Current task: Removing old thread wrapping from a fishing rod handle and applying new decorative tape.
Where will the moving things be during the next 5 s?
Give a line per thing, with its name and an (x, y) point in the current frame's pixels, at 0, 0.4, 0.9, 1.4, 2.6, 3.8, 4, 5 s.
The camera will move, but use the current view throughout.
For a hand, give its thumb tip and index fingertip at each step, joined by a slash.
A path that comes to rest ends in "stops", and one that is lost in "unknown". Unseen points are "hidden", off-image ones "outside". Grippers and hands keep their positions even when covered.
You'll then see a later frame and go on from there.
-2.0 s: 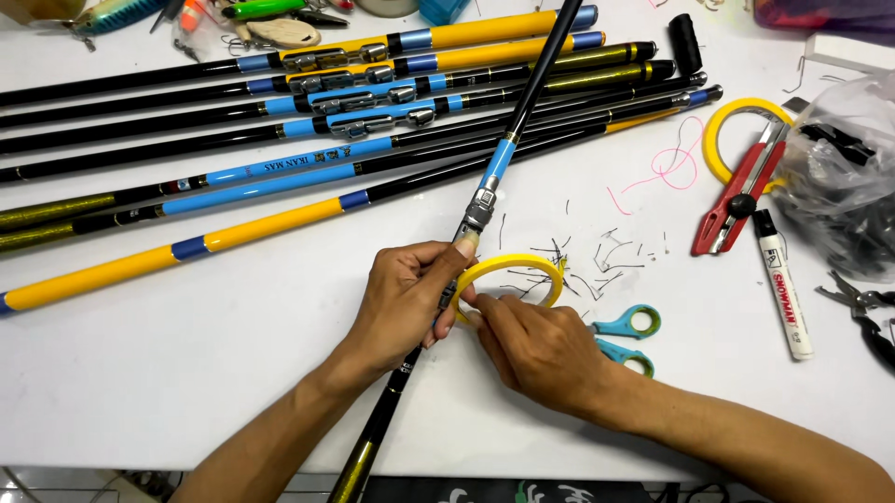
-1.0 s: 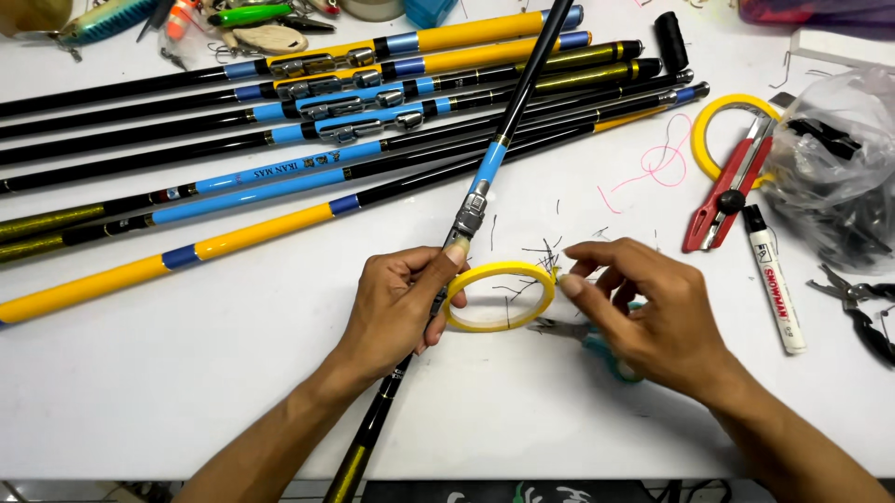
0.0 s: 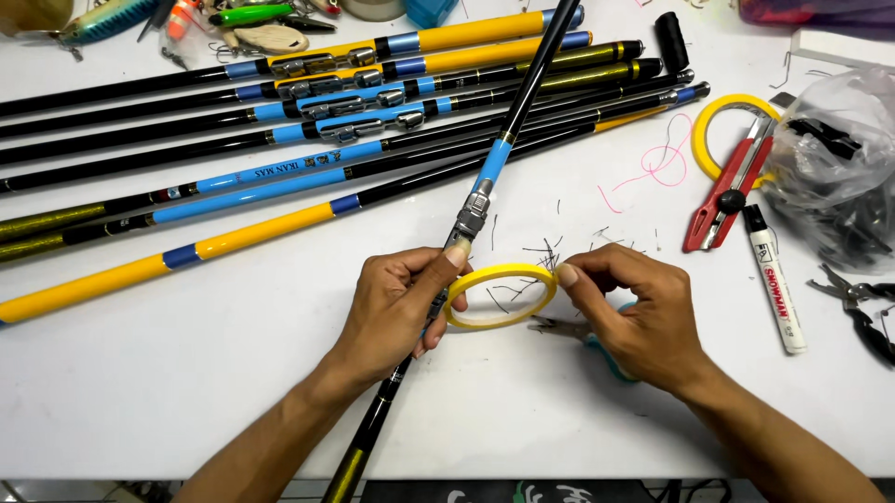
black and blue fishing rod with metal reel seat: (473, 215) (464, 208) stops
thin yellow tape roll: (502, 296) (502, 285) (490, 287) (491, 288) (490, 290) (491, 293) (492, 291) (556, 291)
blue-handled scissors: (587, 333) (587, 333) (587, 333) (609, 348) (620, 322) (683, 290) stops
right hand: (563, 268)/(558, 269) (608, 248)/(596, 264) (643, 351)/(633, 312) (634, 374)/(616, 330) (621, 374)/(599, 343) (626, 230)/(618, 214) (614, 257)/(645, 174) (628, 295)/(610, 261)

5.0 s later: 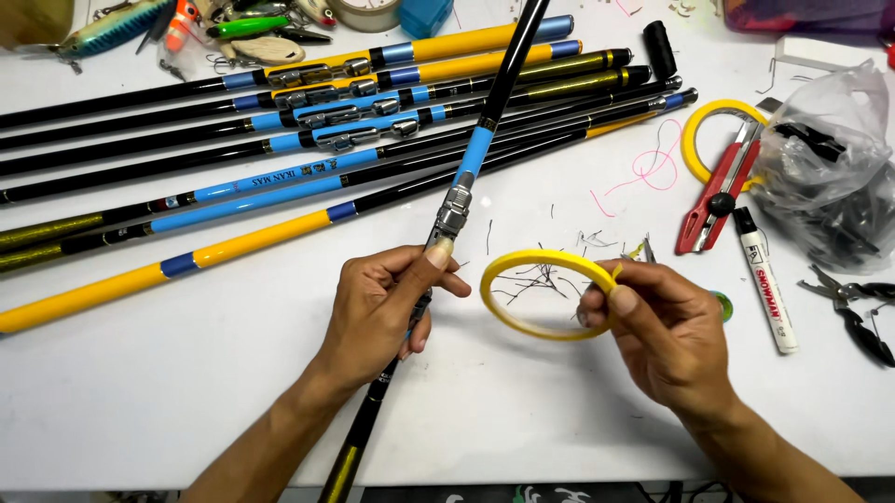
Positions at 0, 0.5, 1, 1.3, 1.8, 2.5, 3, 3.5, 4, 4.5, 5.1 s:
black and blue fishing rod with metal reel seat: (453, 212) (449, 212) (462, 219) (465, 219) (519, 270) (537, 300) (535, 300) (533, 297) (530, 294) stops
thin yellow tape roll: (550, 293) (529, 309) (539, 309) (544, 307) (623, 288) (599, 291) (597, 294) (586, 290) (582, 289) (576, 279) (612, 271)
left hand: (441, 248)/(459, 270) (439, 251)/(459, 283) (452, 260)/(469, 294) (454, 261)/(471, 291) (499, 308)/(503, 347) (513, 340)/(509, 368) (513, 339)/(510, 368) (511, 338)/(508, 366) (509, 335)/(509, 365) stops
right hand: (620, 296)/(602, 263) (550, 315)/(536, 291) (559, 292)/(554, 279) (595, 274)/(588, 259) (656, 263)/(652, 244) (576, 287)/(621, 280) (571, 284)/(614, 279) (567, 280)/(613, 278) (562, 278)/(610, 281) (550, 270)/(614, 255) (613, 275)/(630, 245)

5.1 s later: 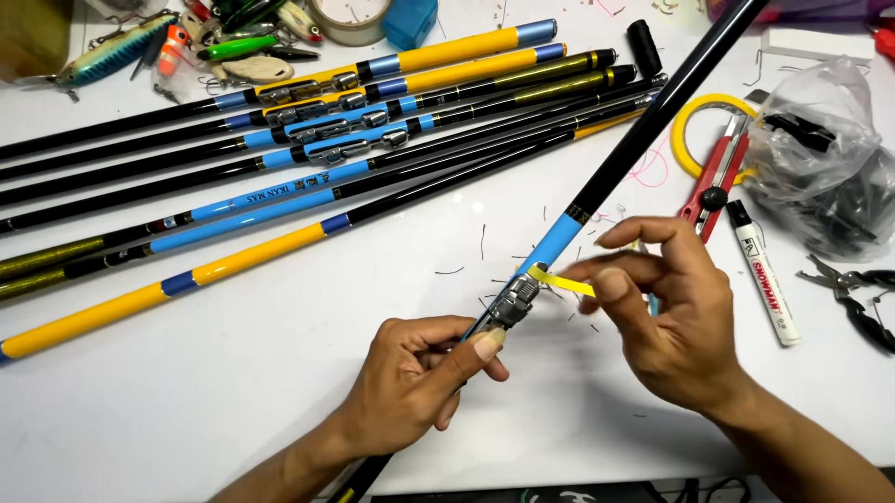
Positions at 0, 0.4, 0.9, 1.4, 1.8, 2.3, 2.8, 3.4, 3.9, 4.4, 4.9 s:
black and blue fishing rod with metal reel seat: (515, 299) (515, 304) (518, 312) (519, 321) (521, 328) (525, 327) (553, 328) (482, 268) (415, 243) (409, 254) (400, 258)
thin yellow tape roll: (598, 272) (603, 288) (592, 276) (578, 277) (564, 279) (554, 274) (538, 314) (494, 252) (447, 228) stops
clear plastic bag of black parts: (819, 156) (819, 156) (819, 156) (819, 156) (819, 156) (819, 156) (819, 156) (819, 156) (819, 156) (832, 157) (846, 170)
left hand: (494, 341)/(500, 377) (498, 344)/(497, 377) (494, 349)/(501, 382) (488, 357)/(504, 391) (485, 364)/(501, 405) (491, 359)/(504, 405) (517, 361)/(522, 399) (449, 317)/(462, 358) (385, 289)/(415, 328) (383, 295)/(410, 336) (383, 293)/(408, 336)
right hand: (598, 277)/(616, 246) (590, 305)/(602, 315) (575, 292)/(586, 313) (573, 297)/(578, 316) (567, 300)/(573, 323) (564, 301)/(572, 320) (588, 325)/(566, 316) (551, 320)/(544, 273) (486, 353)/(477, 281) outside (770, 158)/(775, 132)

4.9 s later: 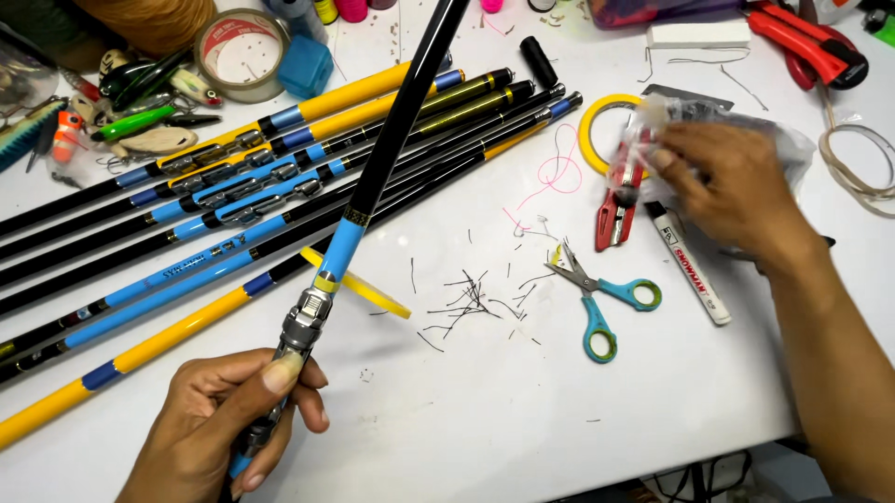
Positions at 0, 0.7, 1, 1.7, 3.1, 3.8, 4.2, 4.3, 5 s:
black and blue fishing rod with metal reel seat: (306, 319) (315, 314) (317, 312) (299, 310) (289, 317) (294, 320) (310, 319) (314, 323) (359, 340)
thin yellow tape roll: (357, 282) (363, 279) (368, 278) (349, 280) (336, 290) (343, 289) (351, 285) (361, 289) (376, 315)
clear plastic bag of black parts: (720, 161) (697, 168) stops
loose metal cutter blade: (685, 98) (685, 95) (682, 94) (495, 321) (535, 230) (507, 220) (511, 288) (536, 245) (494, 263)
left hand: (291, 359)/(327, 396) (300, 354)/(333, 392) (299, 353)/(333, 391) (279, 357)/(316, 391) (268, 361)/(307, 392) (273, 365)/(311, 394) (286, 364)/(323, 395) (289, 365)/(326, 397) (329, 381)/(319, 438)
right hand: (658, 156)/(663, 129) (729, 81)/(727, 72) (721, 110)/(718, 105) (534, 315)/(516, 301) (558, 256)/(556, 236) (520, 250)/(515, 239) (536, 315)/(528, 298) (553, 280)/(549, 261) (512, 192)/(520, 168)

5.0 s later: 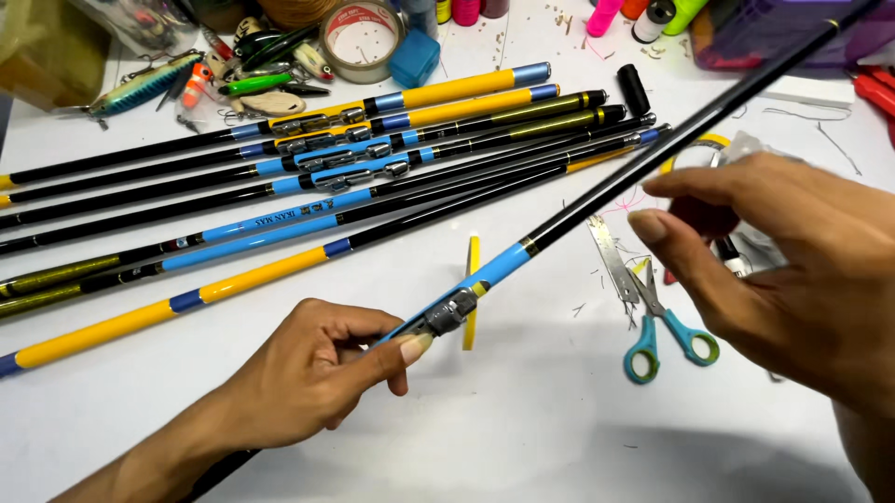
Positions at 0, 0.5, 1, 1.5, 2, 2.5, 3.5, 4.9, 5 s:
black and blue fishing rod with metal reel seat: (452, 310) (489, 346) (493, 365) (490, 340) (494, 323) (477, 262) (492, 246) (509, 259) (509, 260)
thin yellow tape roll: (471, 291) (503, 316) (479, 300) (469, 236) (481, 206) (524, 224) (561, 308) (571, 269) (572, 269)
left hand: (421, 341)/(400, 392) (451, 372)/(413, 421) (456, 392)/(409, 430) (450, 372)/(401, 393) (452, 356)/(429, 357) (436, 305)/(407, 296) (455, 282)/(414, 251) (466, 290)/(440, 264) (466, 292)/(444, 268)
right hand: (648, 194)/(659, 174) (474, 249)/(493, 233) (475, 276)/(460, 263) (475, 250)/(441, 219) (481, 222)/(455, 191) (529, 314)/(609, 172) (611, 304)/(560, 267) (567, 271)/(590, 347) (568, 271)/(592, 346)

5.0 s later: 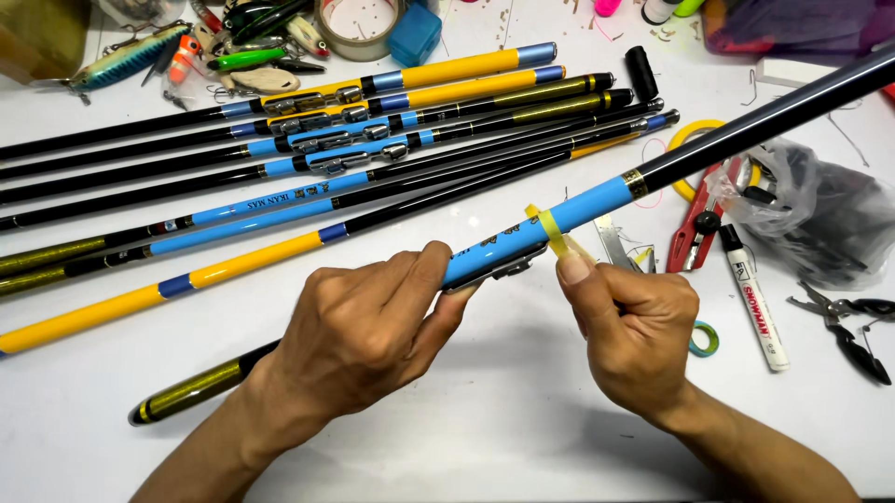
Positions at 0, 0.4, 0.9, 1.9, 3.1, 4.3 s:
black and blue fishing rod with metal reel seat: (512, 250) (512, 259) (518, 274) (514, 288) (514, 311) (460, 312)
thin yellow tape roll: (576, 260) (575, 257) (578, 255) (566, 257) (537, 311) (550, 323)
left hand: (466, 283)/(443, 257) (470, 298)/(452, 298) (481, 312)/(481, 315) (473, 326)/(474, 358) (489, 337)/(499, 372) (509, 312)/(495, 297)
right hand: (572, 262)/(595, 340) (569, 260)/(614, 329) (573, 263)/(623, 330) (568, 274)/(624, 326) (545, 298)/(516, 281) (541, 362)/(532, 329)

